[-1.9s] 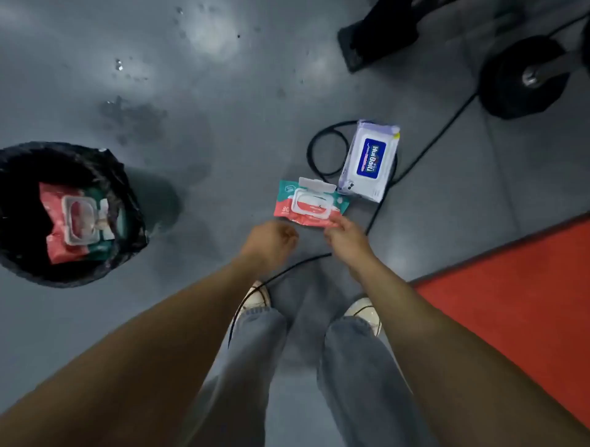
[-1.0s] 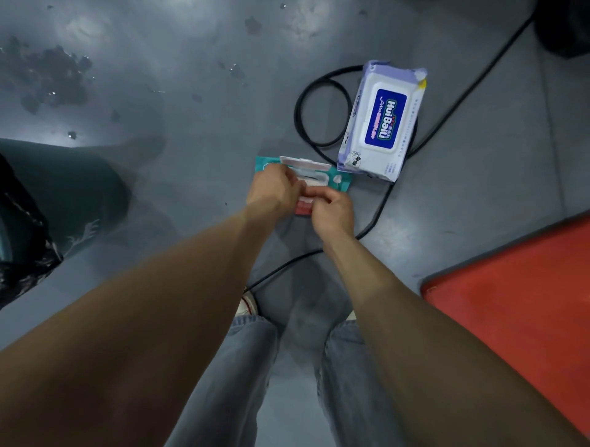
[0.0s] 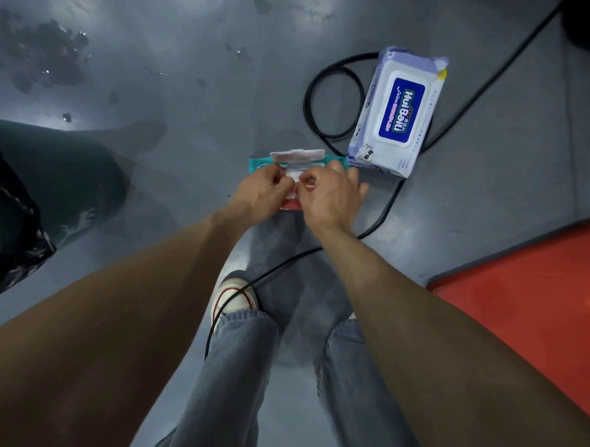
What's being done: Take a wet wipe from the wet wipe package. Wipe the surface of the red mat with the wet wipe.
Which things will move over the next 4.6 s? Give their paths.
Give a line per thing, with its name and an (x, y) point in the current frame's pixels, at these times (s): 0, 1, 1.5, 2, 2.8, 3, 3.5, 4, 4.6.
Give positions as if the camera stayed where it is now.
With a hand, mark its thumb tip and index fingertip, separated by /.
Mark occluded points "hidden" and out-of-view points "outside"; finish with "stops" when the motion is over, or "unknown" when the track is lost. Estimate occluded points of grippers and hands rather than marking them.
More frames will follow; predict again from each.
white wet wipe: hidden (296, 179) (294, 181) (323, 193) hidden hidden hidden hidden hidden
red and teal wet wipe package: (299, 182) (300, 181) (300, 181) (301, 181) (287, 173) stops
left hand: (285, 178)/(282, 188) (283, 180)/(278, 190) (286, 180)/(278, 190) (294, 200)/(280, 175) unknown
right hand: (301, 178)/(306, 174) (304, 188)/(306, 181) (300, 174)/(308, 173) (341, 162)/(342, 171) unknown

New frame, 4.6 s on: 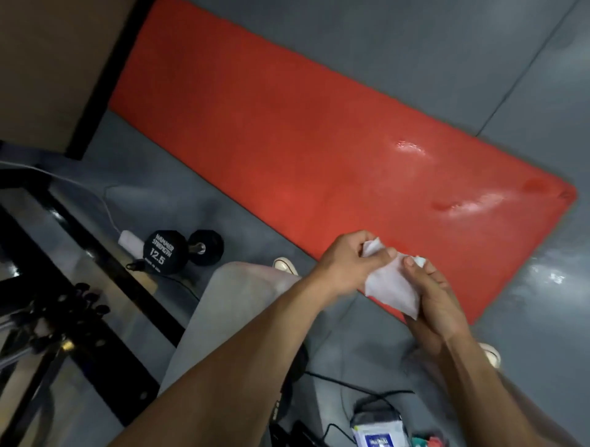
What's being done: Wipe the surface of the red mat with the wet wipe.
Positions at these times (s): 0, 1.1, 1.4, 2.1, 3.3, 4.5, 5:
white wet wipe: (394, 281) (376, 205) (373, 214) (373, 236) (398, 227) (420, 218) (431, 252)
left hand: (396, 248)/(377, 259) (359, 171)/(349, 187) (352, 173)/(342, 188) (383, 215)/(373, 215) (405, 208)/(400, 214) (417, 204)/(411, 205) (428, 221)/(428, 243)
right hand: (401, 261)/(393, 260) (402, 194)/(395, 197) (399, 208)/(396, 211) (395, 238)/(398, 245) (410, 228)/(409, 231) (435, 210)/(436, 217) (427, 248)/(435, 242)

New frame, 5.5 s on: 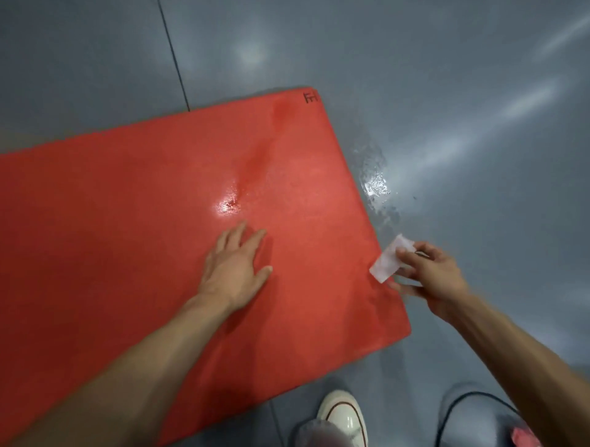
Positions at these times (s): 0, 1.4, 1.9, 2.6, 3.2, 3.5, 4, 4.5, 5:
white wet wipe: (392, 258) (343, 182) (351, 210) (373, 259) (411, 287) (397, 325) (404, 327) (381, 328) (342, 350)
left hand: (272, 266)/(264, 226) (285, 252)/(274, 202) (286, 254)/(275, 204) stops
right hand: (395, 254)/(398, 252) (340, 185)/(348, 189) (347, 207)/(360, 212) (369, 256)/(374, 263) (405, 287)/(413, 298) (402, 329)/(399, 331) (409, 319)/(416, 329) (380, 332)/(388, 338) (345, 359)/(353, 358)

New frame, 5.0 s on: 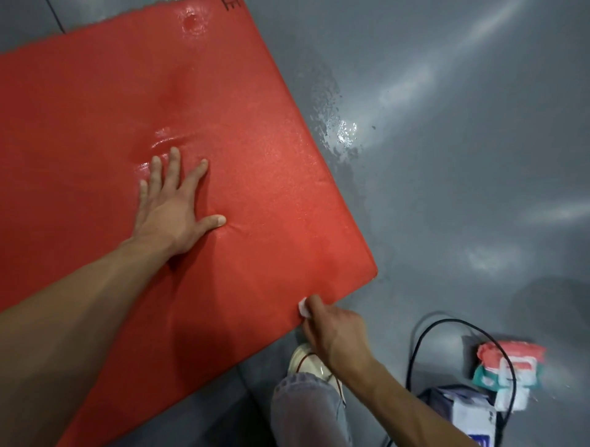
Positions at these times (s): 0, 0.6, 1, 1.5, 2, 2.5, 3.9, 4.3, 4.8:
white wet wipe: (304, 308) (383, 222) (315, 148) (274, 76) (248, 25) (237, 5) outside outside (130, 2)
left hand: (225, 216)/(201, 157) (226, 214)/(201, 156) (227, 211)/(200, 154) (151, 148)/(131, 116) (145, 144)/(133, 113) (142, 144)/(133, 115) stops
right hand: (308, 316)/(316, 315) (382, 221)/(382, 223) (309, 146)/(311, 146) (267, 71)/(271, 76) (248, 24)/(251, 32) (228, 4)/(235, 9) outside outside (132, 5)/(136, 5)

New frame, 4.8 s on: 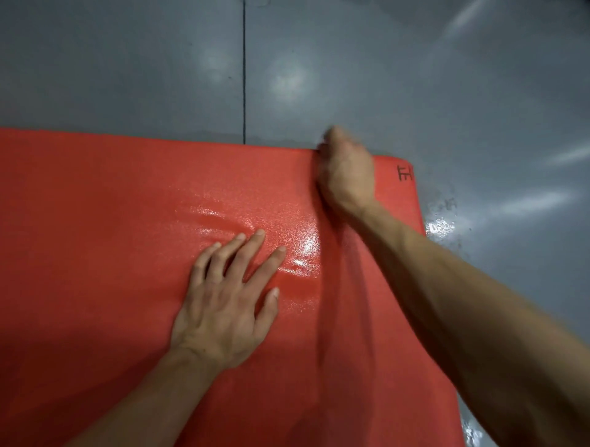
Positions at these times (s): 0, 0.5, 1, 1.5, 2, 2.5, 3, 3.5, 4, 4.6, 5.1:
white wet wipe: (322, 146) (325, 145) (329, 145) (332, 144) (409, 158) (382, 153) (386, 171) (398, 207) (411, 232) (396, 178) (389, 196)
right hand: (324, 150)/(324, 148) (315, 134)/(318, 129) (276, 132)/(276, 129) (337, 145)/(340, 149) (411, 154)/(414, 157) (375, 150)/(386, 161) (381, 173)/(397, 182) (396, 212)/(416, 217) (405, 230)/(416, 235) (387, 175)/(395, 183) (386, 197)/(400, 198)

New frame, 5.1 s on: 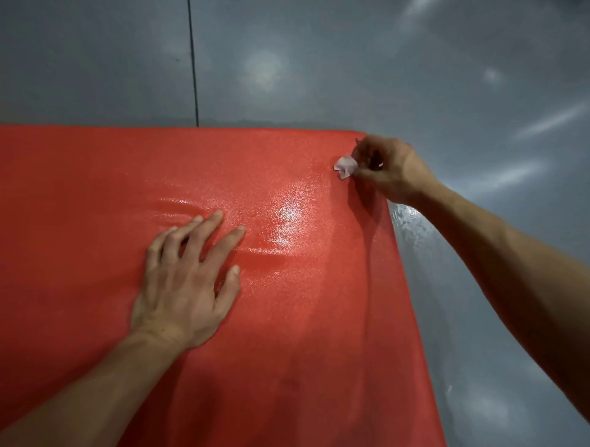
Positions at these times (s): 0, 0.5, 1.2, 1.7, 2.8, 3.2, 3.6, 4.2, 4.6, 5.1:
white wet wipe: (347, 167) (350, 166) (344, 162) (368, 222) (340, 167) (359, 181) (372, 207) (355, 216) (354, 210) (363, 257)
right hand: (344, 168)/(358, 168) (347, 167)/(358, 167) (343, 164)/(353, 169) (365, 225)/(374, 228) (341, 168)/(347, 170) (360, 179)/(364, 179) (368, 204)/(375, 210) (366, 223)/(362, 220) (362, 212)/(360, 210) (371, 259)/(369, 259)

